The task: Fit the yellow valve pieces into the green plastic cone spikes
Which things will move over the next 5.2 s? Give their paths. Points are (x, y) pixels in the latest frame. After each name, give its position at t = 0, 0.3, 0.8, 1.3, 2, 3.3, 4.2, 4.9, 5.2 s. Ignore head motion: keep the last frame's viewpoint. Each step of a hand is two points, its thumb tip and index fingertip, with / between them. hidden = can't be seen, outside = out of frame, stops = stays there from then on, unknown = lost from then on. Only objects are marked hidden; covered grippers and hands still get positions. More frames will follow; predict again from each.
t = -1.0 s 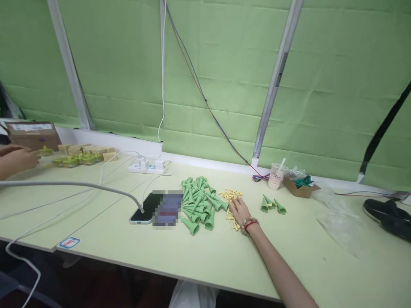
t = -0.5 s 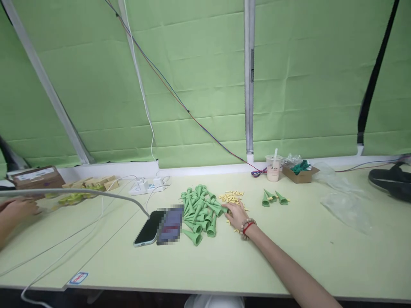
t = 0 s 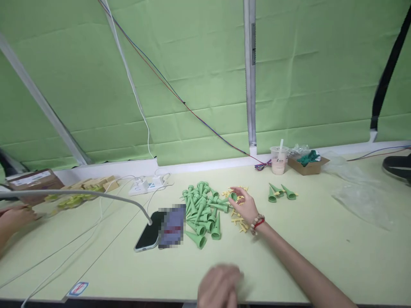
green plastic cone spike: (232, 197) (235, 188) (218, 195) (215, 194) (217, 199) (214, 203) (218, 203) (224, 199) (224, 197)
small yellow valve piece: hidden hidden hidden hidden hidden (231, 217) (232, 204) (239, 194) (236, 192)
left hand: (233, 283)/(243, 272) (238, 195)/(239, 187) (218, 187)/(223, 187) (213, 188)/(221, 190) (215, 193)/(221, 197) (213, 197)/(218, 200) (217, 196)/(226, 203) (225, 201)/(228, 197) (229, 205)/(222, 197)
right hand: (231, 198)/(230, 189) (235, 189)/(237, 181) (246, 199)/(243, 197) (235, 214)/(239, 214) (235, 218)/(233, 214) (239, 216)/(228, 219) (231, 205)/(227, 203) (237, 193)/(237, 193) (237, 193)/(235, 189)

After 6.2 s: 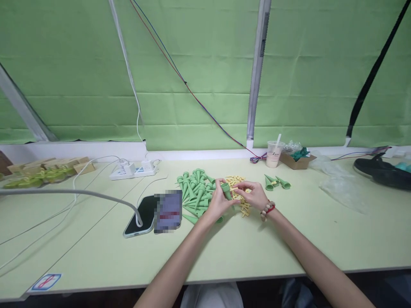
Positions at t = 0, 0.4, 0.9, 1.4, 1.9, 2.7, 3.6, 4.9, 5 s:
green plastic cone spike: (227, 192) (228, 192) (225, 198) (224, 202) (227, 197) (226, 197) (228, 198) (223, 200) (224, 200)
small yellow valve piece: (235, 189) (233, 195) (231, 192) (230, 195) (231, 196) (230, 196) (231, 198) (229, 193) (228, 195)
left hand: (241, 201)/(227, 183) (236, 201)/(230, 187) (224, 179)/(229, 186) (223, 181)/(229, 187) (229, 185)/(233, 190) (228, 184)/(231, 188) (229, 185)/(232, 191) (221, 178)/(228, 187) (220, 179)/(228, 189)
right hand: (234, 190)/(233, 188) (232, 193)/(232, 195) (230, 194)/(231, 192) (229, 195)/(229, 201) (229, 191)/(238, 203) (228, 188)/(234, 203) (227, 192)/(236, 204) (228, 194)/(227, 197) (228, 195)/(228, 201)

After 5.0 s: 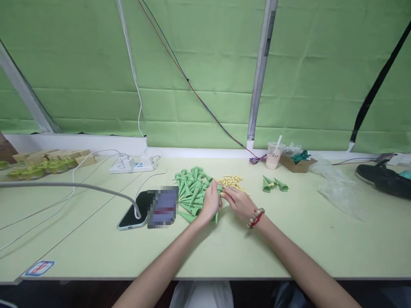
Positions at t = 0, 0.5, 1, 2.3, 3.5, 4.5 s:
green plastic cone spike: (218, 199) (223, 196) (221, 199) (213, 192) (217, 194) (213, 198)
small yellow valve piece: hidden hidden hidden hidden (240, 191) (226, 185)
left hand: (216, 178)/(224, 188) (221, 187)/(227, 191) (219, 179)/(226, 188) (207, 174)/(215, 180) (212, 177)/(219, 183) (210, 181)/(217, 183)
right hand: (223, 194)/(223, 200) (223, 191)/(230, 204) (222, 193)/(225, 207) (241, 190)/(240, 188) (242, 193)/(240, 192) (227, 188)/(224, 185)

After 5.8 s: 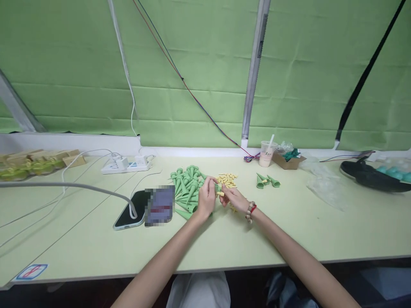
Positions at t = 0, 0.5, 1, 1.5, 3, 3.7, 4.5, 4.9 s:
green plastic cone spike: (218, 189) (218, 189) (217, 189) (216, 190) (215, 190) (213, 191) (220, 183) (250, 170)
right hand: (221, 184)/(222, 202) (221, 185)/(223, 200) (221, 184)/(223, 201) (220, 187)/(222, 205) (219, 188)/(223, 200) (218, 187)/(224, 200) (220, 185)/(214, 184) (250, 168)/(250, 168)

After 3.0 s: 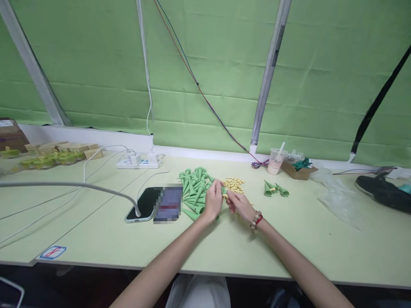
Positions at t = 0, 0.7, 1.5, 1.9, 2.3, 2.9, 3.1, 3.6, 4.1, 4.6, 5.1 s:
green plastic cone spike: (223, 192) (222, 193) (229, 187) (259, 175) (263, 188) (265, 191) stops
green plastic cone spike: hidden hidden hidden hidden hidden hidden hidden (224, 191) (231, 183) (223, 184) (219, 183)
small yellow valve piece: (225, 196) (227, 196) hidden hidden hidden (270, 195) stops
left hand: (220, 183)/(225, 188) (223, 187)/(226, 189) (222, 186)/(222, 181) (228, 189)/(228, 181) (233, 199)/(235, 195) (228, 198)/(229, 189) (226, 197)/(228, 187) (222, 195)/(224, 182) (225, 190)/(227, 186) (226, 193)/(223, 184) (226, 191)/(221, 182)
right hand: (227, 191)/(231, 204) (227, 190)/(231, 204) (229, 188)/(223, 187) (259, 173)/(259, 174) (259, 191)/(257, 187) (231, 197)/(226, 189) (227, 199)/(223, 193) (225, 193)/(221, 188) (240, 181)/(227, 182) (233, 196)/(236, 190) (236, 192)/(236, 189)

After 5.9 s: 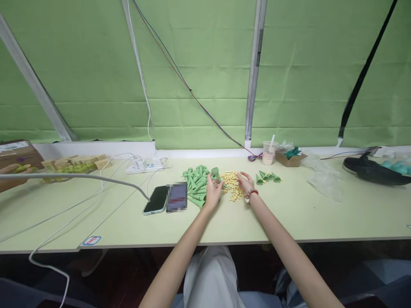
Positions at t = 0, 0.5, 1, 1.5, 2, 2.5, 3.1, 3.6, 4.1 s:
small yellow valve piece: (238, 175) (236, 175) (228, 175) (228, 175) (229, 174) (226, 176) (224, 177) (229, 179) (226, 183)
left hand: (224, 181)/(215, 173) (226, 182)/(222, 174) (227, 184)/(215, 169) (228, 186)/(216, 169) (228, 186)/(219, 169) (223, 181)/(218, 169) (222, 180)/(222, 185) (222, 180)/(224, 175) (221, 182)/(224, 176)
right hand: (237, 173)/(239, 173) (234, 172)/(234, 174) (228, 175)/(227, 175) (229, 175)/(228, 174) (229, 175)/(229, 174) (226, 177)/(226, 175) (225, 179)/(225, 176) (227, 175)/(227, 180) (226, 176)/(226, 184)

